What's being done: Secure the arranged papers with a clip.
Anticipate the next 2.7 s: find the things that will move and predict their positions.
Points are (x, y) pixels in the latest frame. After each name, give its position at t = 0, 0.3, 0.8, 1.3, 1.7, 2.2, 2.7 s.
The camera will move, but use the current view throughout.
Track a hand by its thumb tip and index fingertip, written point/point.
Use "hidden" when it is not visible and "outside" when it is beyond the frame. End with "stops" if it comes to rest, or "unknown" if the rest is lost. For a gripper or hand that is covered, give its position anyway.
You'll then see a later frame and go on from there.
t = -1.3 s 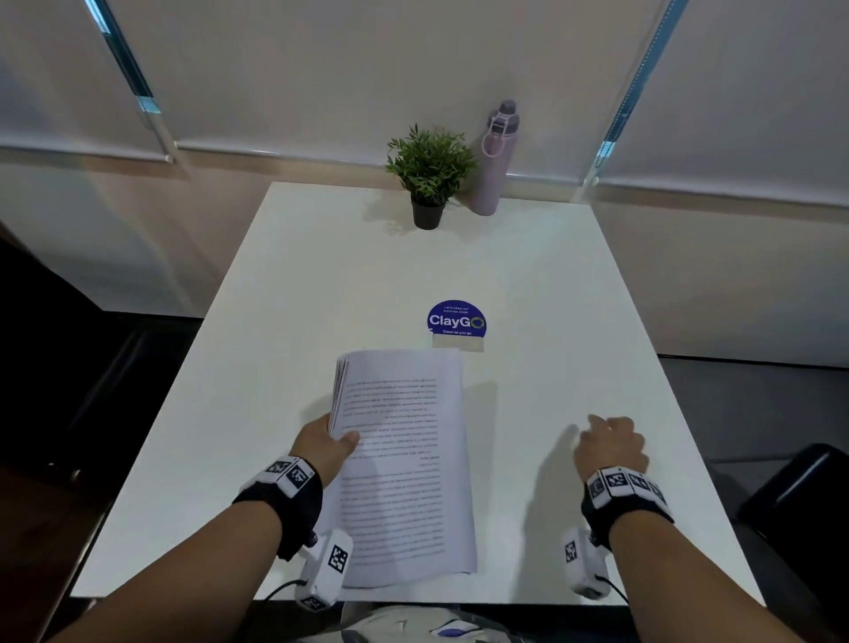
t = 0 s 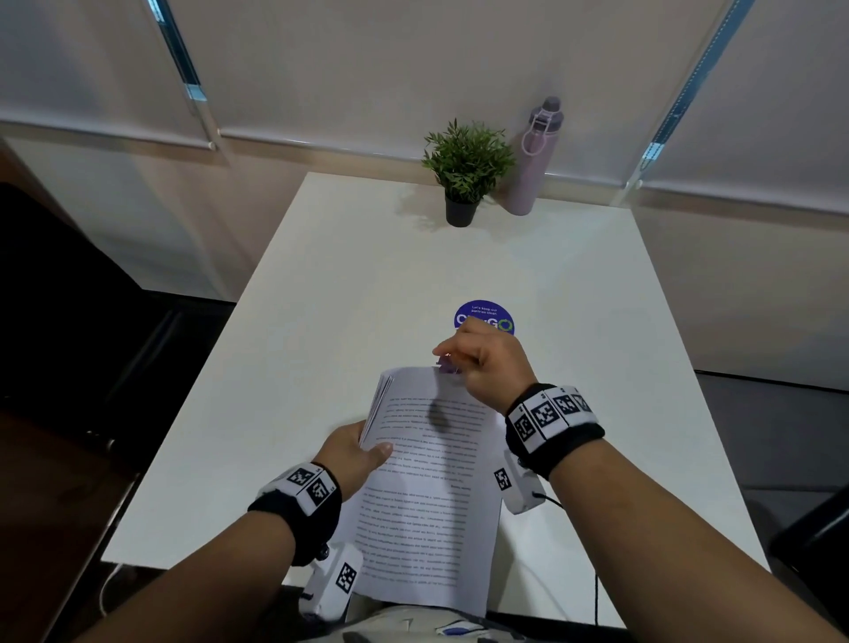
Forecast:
stack of printed papers: (424, 488) (425, 482) (430, 459) (413, 397) (407, 362) (394, 318) (394, 288)
purple binder clip: (447, 363) (443, 367) (443, 351) (394, 286) (401, 272) (398, 258) (406, 240)
left hand: (391, 441)/(394, 432) (389, 435)/(393, 426) (394, 418)/(396, 410) (368, 375)/(366, 365) (370, 401)/(357, 377) (309, 416)/(293, 394) (284, 461)/(269, 438)
right hand: (451, 354)/(437, 354) (449, 356)/(439, 341) (458, 377)/(448, 344) (475, 384)/(492, 344) (473, 410)/(463, 413) (442, 360)/(435, 353) (414, 325)/(422, 337)

